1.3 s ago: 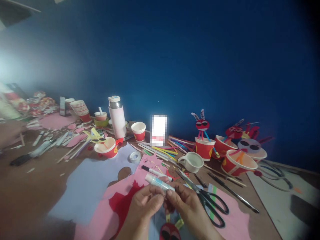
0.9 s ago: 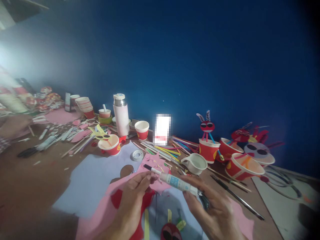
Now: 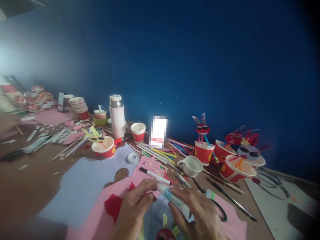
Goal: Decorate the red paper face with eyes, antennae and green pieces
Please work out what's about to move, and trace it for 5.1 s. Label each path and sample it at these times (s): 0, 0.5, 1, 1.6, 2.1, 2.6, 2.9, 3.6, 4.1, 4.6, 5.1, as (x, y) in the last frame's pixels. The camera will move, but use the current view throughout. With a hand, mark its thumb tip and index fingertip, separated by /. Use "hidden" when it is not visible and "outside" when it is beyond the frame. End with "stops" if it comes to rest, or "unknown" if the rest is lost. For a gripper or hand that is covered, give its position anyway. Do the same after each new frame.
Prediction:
right hand: (173, 203)/(170, 190) (174, 205)/(172, 193) (177, 205)/(174, 193) (176, 200)/(174, 192) (177, 200)/(177, 192) (178, 200)/(174, 191) (177, 199)/(173, 193) (178, 200)/(174, 191) (172, 202)/(168, 197) (177, 203)/(172, 197) (176, 201)/(172, 195)

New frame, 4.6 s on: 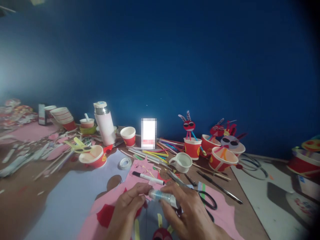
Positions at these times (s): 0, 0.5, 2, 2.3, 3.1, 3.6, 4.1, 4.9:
white glue stick: (163, 197) (163, 196) (143, 193) (144, 194) (107, 166) (115, 169) (114, 171) (113, 166)
left hand: (146, 193)/(150, 188) (150, 190)/(153, 191) (145, 197)/(148, 196) (146, 198)/(149, 198) (113, 170)/(115, 171) (120, 173)/(122, 176) (117, 178)/(120, 183) (113, 173)/(117, 175)
right hand: (166, 200)/(161, 195) (165, 199)/(161, 194) (154, 200)/(156, 213) (154, 200)/(156, 215) (153, 209)/(151, 207) (154, 212)/(151, 216) (155, 211)/(152, 219) unknown

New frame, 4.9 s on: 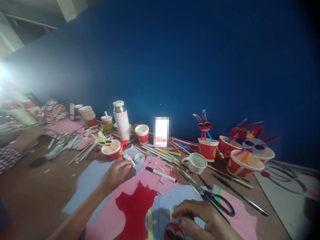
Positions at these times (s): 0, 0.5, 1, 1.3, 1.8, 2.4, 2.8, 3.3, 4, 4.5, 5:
small green paper mouth piece: hidden hidden hidden hidden hidden (173, 216) (172, 217) (173, 213) (175, 229) outside (181, 239)
left hand: (130, 165)/(133, 167) (132, 166)/(136, 168) (128, 173)/(131, 175) (159, 204)/(159, 209) (170, 211)/(170, 219) (171, 221)/(169, 223) (168, 224)/(169, 229) (163, 217)/(163, 220) outside outside (162, 239)/(171, 237)

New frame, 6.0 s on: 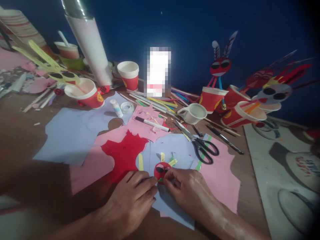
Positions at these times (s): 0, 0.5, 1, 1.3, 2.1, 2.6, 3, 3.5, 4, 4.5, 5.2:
left hand: (153, 194)/(159, 191) (152, 192)/(160, 189) (152, 192)/(161, 186) (154, 194)/(161, 187) (149, 191)/(162, 184) (147, 189)/(163, 181) (150, 187)/(162, 182) (146, 190)/(160, 184) (152, 192)/(161, 186) (153, 191)/(161, 187) (153, 192)/(163, 184)
right hand: (168, 179)/(167, 186) (168, 180)/(168, 185) (167, 179)/(166, 182) (170, 176)/(174, 183) (171, 192)/(167, 188) (171, 192)/(167, 190) (175, 185)/(166, 182) (171, 185)/(167, 184) (177, 186)/(165, 179) (173, 185)/(162, 180) (171, 196)/(163, 185)

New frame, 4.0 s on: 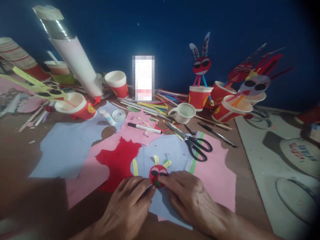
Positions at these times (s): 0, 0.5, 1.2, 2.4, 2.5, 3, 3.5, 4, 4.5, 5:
small green paper mouth piece: (158, 183) (158, 183) (158, 183) (158, 183) (158, 183) (158, 183) (156, 179) (159, 187) (158, 189) (149, 167)
round red paper face with eyes and yellow antennae: (158, 176) (158, 176) (158, 176) (158, 176) (158, 176) (157, 176) (156, 170) (158, 178) (157, 179) (147, 158)
left hand: (147, 197)/(157, 190) (147, 196)/(156, 191) (147, 197)/(157, 187) (150, 162)/(148, 173) (150, 162)/(148, 173) (154, 169)/(155, 172) (153, 163)/(147, 166) (153, 167)/(152, 166) (153, 166)/(147, 171) (144, 152)/(138, 157)
right hand: (171, 188)/(159, 182) (168, 188)/(157, 184) (168, 199)/(159, 188) (170, 195)/(176, 200) (170, 195)/(175, 199) (172, 197)/(175, 204) (175, 179)/(170, 182) (167, 180)/(176, 187) (167, 181)/(175, 188) (179, 163)/(177, 178)

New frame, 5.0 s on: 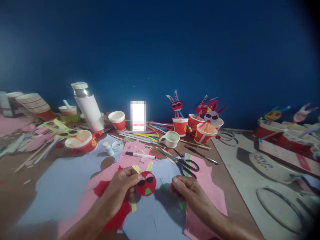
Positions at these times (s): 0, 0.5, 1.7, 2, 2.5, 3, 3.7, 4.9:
small green paper mouth piece: (148, 191) (147, 187) (157, 166) (153, 174) (167, 164) (165, 173) (165, 173) hidden
round red paper face with eyes and yellow antennae: (146, 183) (146, 180) (156, 160) (152, 167) (166, 159) (163, 168) (163, 168) hidden
left hand: (143, 175)/(138, 182) (140, 171)/(136, 179) (133, 161)/(136, 171) (138, 164)/(138, 174) (139, 167)/(140, 174) (135, 176)/(135, 183) (129, 165)/(132, 167) (132, 170)/(138, 167)
right hand: (171, 180)/(173, 198) (159, 169)/(160, 177) (160, 153)/(165, 159) (158, 157)/(161, 164) (171, 152)/(176, 159) (175, 160)/(175, 167) (168, 176)/(169, 186) (153, 163)/(149, 167)

